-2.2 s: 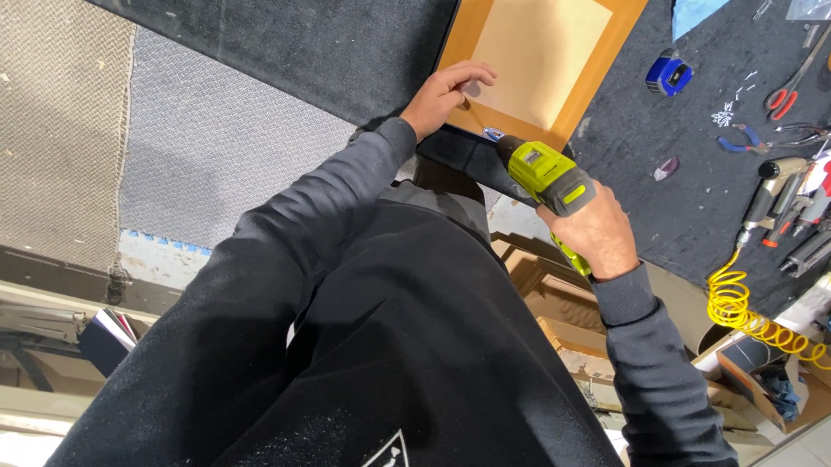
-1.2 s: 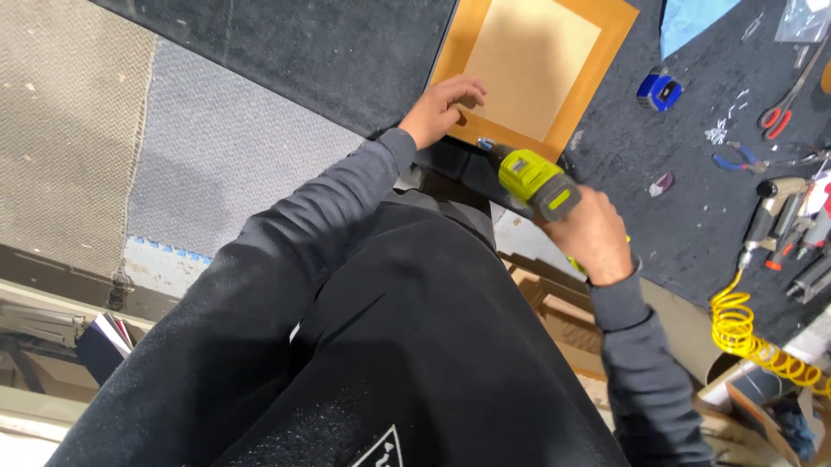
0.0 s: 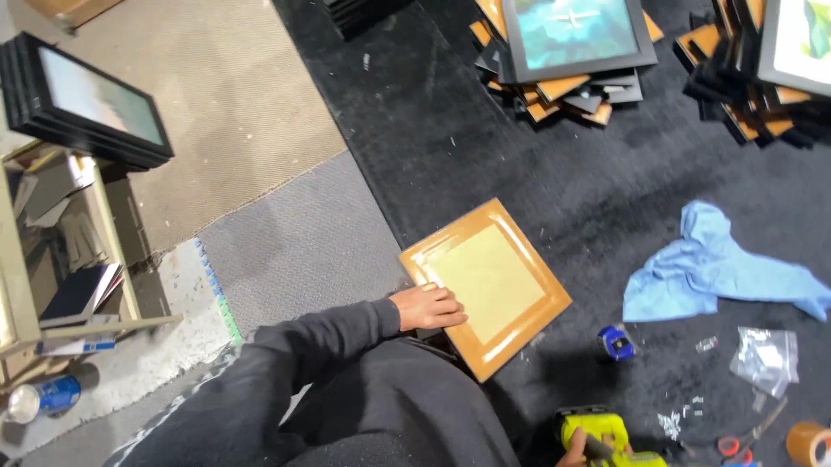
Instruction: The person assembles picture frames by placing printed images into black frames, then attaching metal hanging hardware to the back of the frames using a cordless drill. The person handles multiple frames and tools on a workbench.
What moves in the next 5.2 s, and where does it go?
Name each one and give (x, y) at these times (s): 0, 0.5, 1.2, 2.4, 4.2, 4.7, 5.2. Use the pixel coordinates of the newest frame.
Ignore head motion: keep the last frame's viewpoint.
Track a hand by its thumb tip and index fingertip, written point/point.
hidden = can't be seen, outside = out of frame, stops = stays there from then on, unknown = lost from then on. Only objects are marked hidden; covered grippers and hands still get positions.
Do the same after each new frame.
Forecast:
black picture frame with airplane print and brown backing: (486, 287) (521, 222) outside outside outside stops
black picture frame with airplane print and brown backing: (574, 21) (574, 21) (574, 21) (574, 21) (582, 30) (580, 11) (551, 102)
left hand: (457, 320)/(466, 315) (481, 168)/(483, 156) outside outside unknown

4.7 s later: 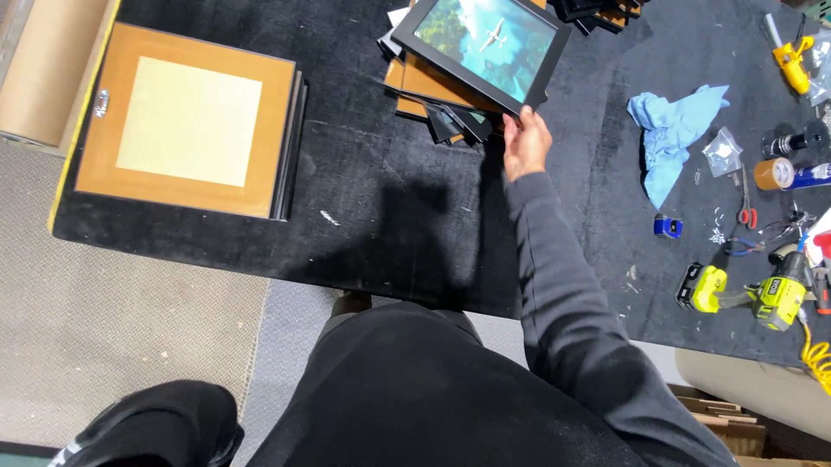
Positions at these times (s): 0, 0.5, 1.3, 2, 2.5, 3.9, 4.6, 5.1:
black picture frame with airplane print and brown backing: (487, 36) (551, 134) (636, 217) (583, 233) (585, 233) (623, 234) stops
blue tape measure: (667, 226) (667, 226) (667, 226) (667, 226) (667, 226) hidden (491, 300) (525, 315)
small metal sawtooth hanger: hidden (700, 175) (700, 175) (700, 175) (701, 187) (703, 206) stops
right hand: (526, 107)/(527, 109) (634, 214)/(627, 205) (672, 222)/(658, 205) (696, 185)/(708, 180) (701, 193)/(705, 180) (601, 332)/(593, 322) (620, 283)/(622, 280) (617, 282)/(617, 282)

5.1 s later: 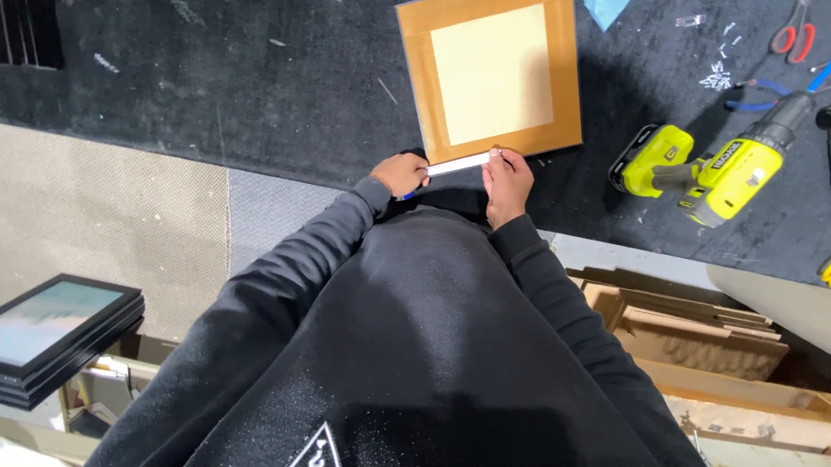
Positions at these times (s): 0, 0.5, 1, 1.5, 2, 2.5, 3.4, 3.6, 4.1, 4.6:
blue tape measure: (408, 192) (411, 195) (408, 194) (421, 207) (397, 198) (471, 138) (615, 20) stops
small metal sawtooth hanger: (689, 21) (689, 21) (689, 21) (689, 21) (689, 21) (690, 19) (500, 115) (464, 146) (464, 155) (462, 158)
left hand: (425, 172)/(425, 186) (423, 172)/(427, 182) (422, 173)/(426, 180) (430, 192)/(431, 204) (421, 172)/(420, 187) (529, 113)/(539, 94) (446, 121)/(459, 120) (433, 145)/(437, 134) (455, 165)/(452, 149) (452, 167)/(451, 151)
right hand: (494, 149)/(500, 151) (506, 146)/(512, 150) (501, 147)/(505, 150) (520, 169)/(517, 173) (580, 118)/(573, 126) (672, 12)/(704, 7) (499, 125)/(505, 99) (465, 152)/(459, 142) (467, 161)/(472, 152) (467, 163)/(472, 152)

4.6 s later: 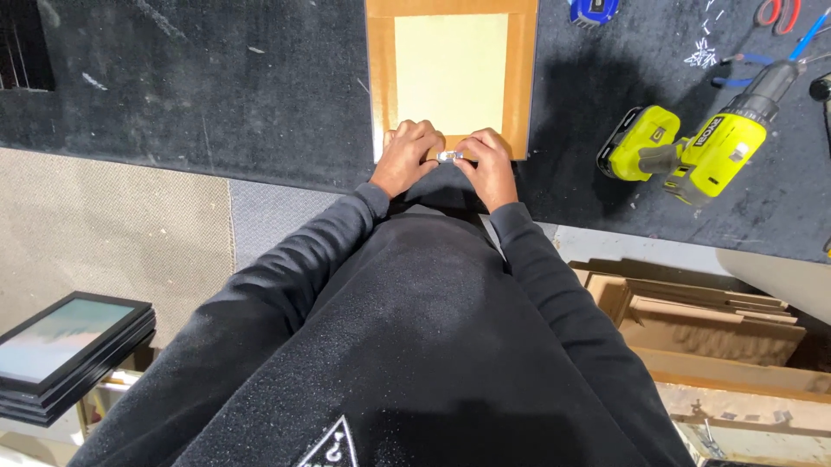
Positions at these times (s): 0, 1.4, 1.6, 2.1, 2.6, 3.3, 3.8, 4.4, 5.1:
lime green cordless drill: (695, 152) (692, 165) (721, 197) (773, 169) (709, 205) (689, 202) (591, 240) (490, 212) (471, 201)
small metal sawtooth hanger: (448, 156) hidden hidden hidden hidden hidden (446, 179) (448, 162) (450, 164)
small silver screw: hidden hidden hidden hidden hidden (599, 86) (473, 139) (441, 163) (440, 167)
left hand: (440, 166)/(438, 149) (686, 29)/(711, 19) (703, 8)/outside (696, 15)/(703, 17) (706, 20)/(716, 20) (593, 81)/(599, 76) (472, 131)/(476, 128) (445, 159)/(467, 152) (443, 165)/(463, 164)
right hand: (455, 160)/(458, 149) (642, 153)/(665, 143) (671, 125)/(694, 112) (683, 182)/(716, 166) (642, 186)/(670, 174) (630, 219)/(652, 195) (554, 247)/(559, 235) (484, 221)/(523, 209) (477, 218)/(514, 201)

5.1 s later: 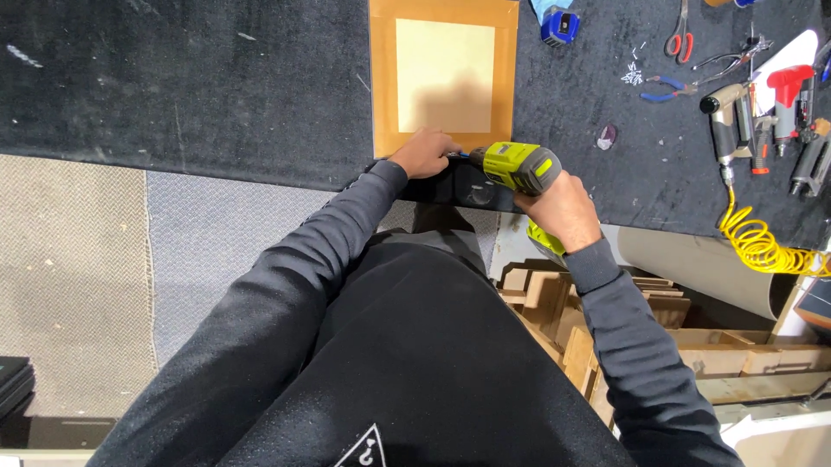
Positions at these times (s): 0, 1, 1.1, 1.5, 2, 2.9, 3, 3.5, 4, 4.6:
lime green cordless drill: (522, 171) (511, 166) (510, 163) (510, 157) (506, 159) (505, 158) (502, 160) (540, 166) (541, 181) (540, 175)
small metal sawtooth hanger: (454, 154) (449, 153) (448, 153) (451, 154) (451, 152) (438, 156) stops
left hand: (445, 157)/(462, 156) (445, 152)/(448, 122) (445, 152)/(450, 119) (444, 153)/(451, 113) (444, 150)/(450, 111) (434, 135)/(438, 121) (424, 129)/(429, 125) (413, 144)/(420, 125) stops
right hand: (509, 194)/(535, 180) (503, 189)/(523, 176) (500, 187)/(523, 175) (501, 184)/(523, 170) (501, 182)/(514, 163) (495, 183)/(518, 172) (493, 187)/(517, 177) (516, 193)/(529, 213) (513, 211)/(526, 227) (509, 200)/(526, 224)

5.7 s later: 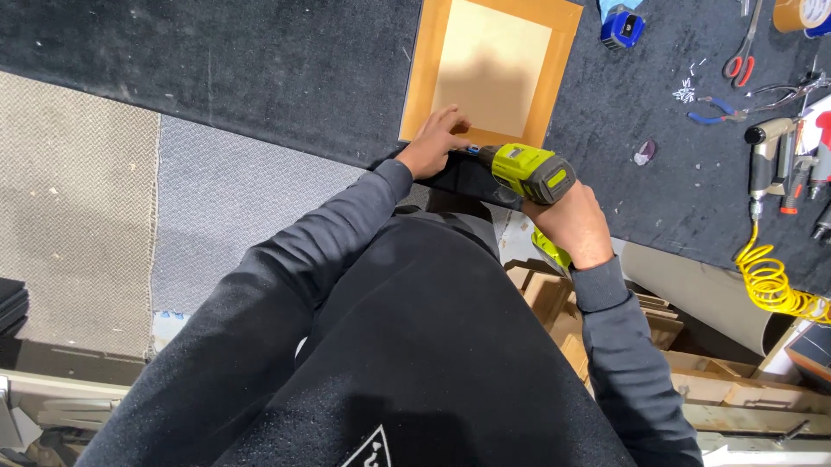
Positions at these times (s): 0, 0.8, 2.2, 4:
lime green cordless drill: (532, 176) (519, 169) (516, 168) (679, 205)
black picture frame with airplane print and brown backing: (491, 69) (489, 75) (490, 73) (540, 56)
left hand: (447, 144)/(471, 147) (397, 113)/(399, 80) (401, 143)/(403, 78) (648, 107)/(662, 98)
right hand: (514, 196)/(540, 184) (515, 194)/(523, 178) (516, 197)/(529, 169) (655, 190)/(675, 184)

